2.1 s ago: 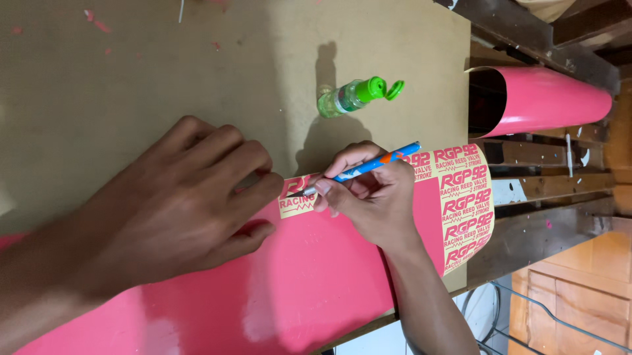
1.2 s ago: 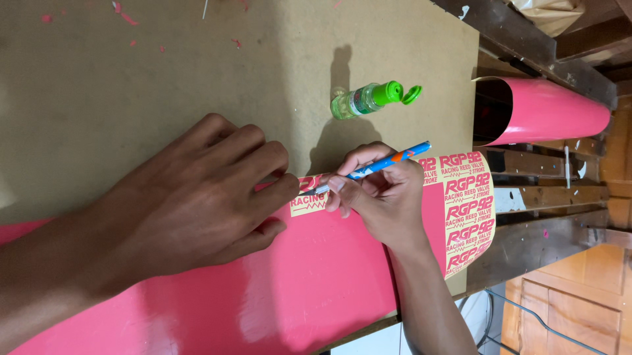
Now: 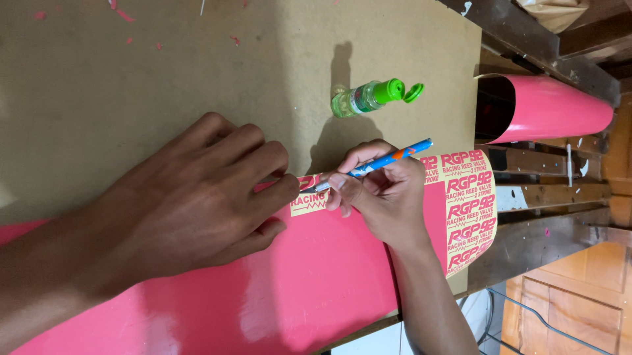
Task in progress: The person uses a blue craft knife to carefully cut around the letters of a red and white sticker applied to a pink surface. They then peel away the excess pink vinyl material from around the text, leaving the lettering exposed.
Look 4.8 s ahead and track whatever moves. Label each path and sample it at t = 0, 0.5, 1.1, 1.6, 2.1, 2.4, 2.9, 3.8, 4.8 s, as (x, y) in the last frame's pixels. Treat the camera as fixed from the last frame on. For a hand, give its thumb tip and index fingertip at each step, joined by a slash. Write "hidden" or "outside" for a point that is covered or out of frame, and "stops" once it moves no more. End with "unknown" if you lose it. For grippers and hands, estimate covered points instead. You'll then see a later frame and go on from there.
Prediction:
blue craft knife: (368, 167) (369, 167) (368, 167) (449, 155) (415, 152) (412, 153) (410, 152) (415, 152) (408, 153)
left hand: (283, 198)/(266, 189) (286, 198)/(267, 193) (287, 201)/(270, 191) (283, 197)/(261, 200) (278, 205)/(287, 212) (283, 205)/(294, 207) stops
right hand: (332, 174)/(342, 173) (331, 174)/(341, 173) (332, 176)/(342, 173) (413, 156)/(427, 157) (384, 156)/(401, 154) (382, 157)/(397, 154) (382, 156)/(396, 155) (383, 154)/(399, 154) (375, 153)/(391, 157)

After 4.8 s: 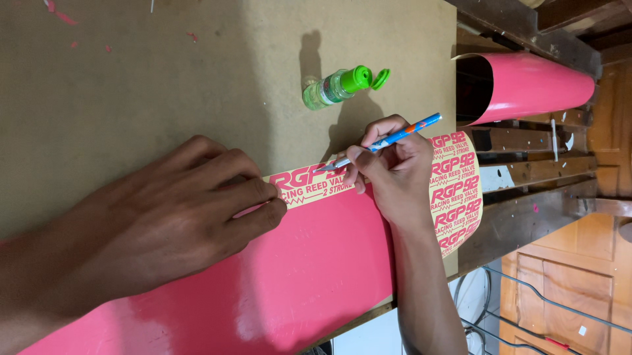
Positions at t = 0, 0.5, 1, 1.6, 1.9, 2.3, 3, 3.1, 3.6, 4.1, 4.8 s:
blue craft knife: (383, 143) (382, 144) (412, 139) (402, 140) (400, 139) (402, 138) (398, 136) (399, 135) (398, 137) (439, 135) outside
left hand: (254, 205)/(270, 206) (250, 202)/(269, 205) (248, 202)/(268, 207) (253, 205)/(269, 209) (252, 207)/(268, 207) (252, 207)/(267, 208) (250, 201)/(265, 208) (249, 200)/(263, 209) (256, 207)/(269, 209) (244, 202)/(269, 211) (213, 187)/(189, 193)
right hand: (351, 146)/(367, 148) (351, 149)/(367, 150) (383, 139)/(399, 141) (376, 142)/(388, 143) (372, 140)/(386, 142) (376, 144)/(390, 141) (372, 142)/(384, 139) (370, 141)/(383, 138) (370, 145)/(384, 140) (415, 139)/(431, 138) outside

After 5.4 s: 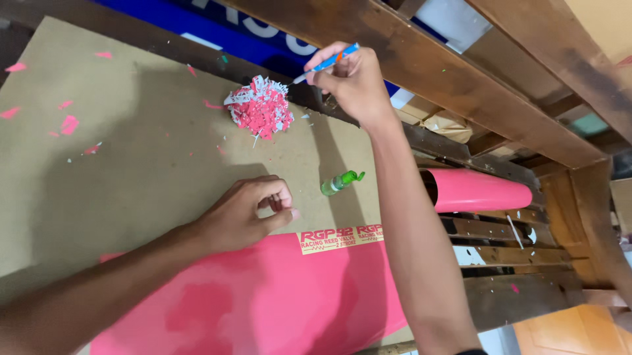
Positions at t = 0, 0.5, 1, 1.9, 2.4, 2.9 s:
blue craft knife: (325, 64) (317, 123) (373, 98) (411, 120) (429, 131) (406, 134)
left hand: (294, 213)/(283, 216) (295, 226)/(291, 217) (293, 220)/(290, 215) (348, 110)/(343, 130) (370, 112)/(357, 111) (358, 109)/(361, 104)
right hand: (317, 79)/(309, 74) (306, 127)/(300, 119) (357, 101)/(359, 93) (366, 133)/(378, 122) (382, 114)/(392, 111) (382, 105)/(380, 111)

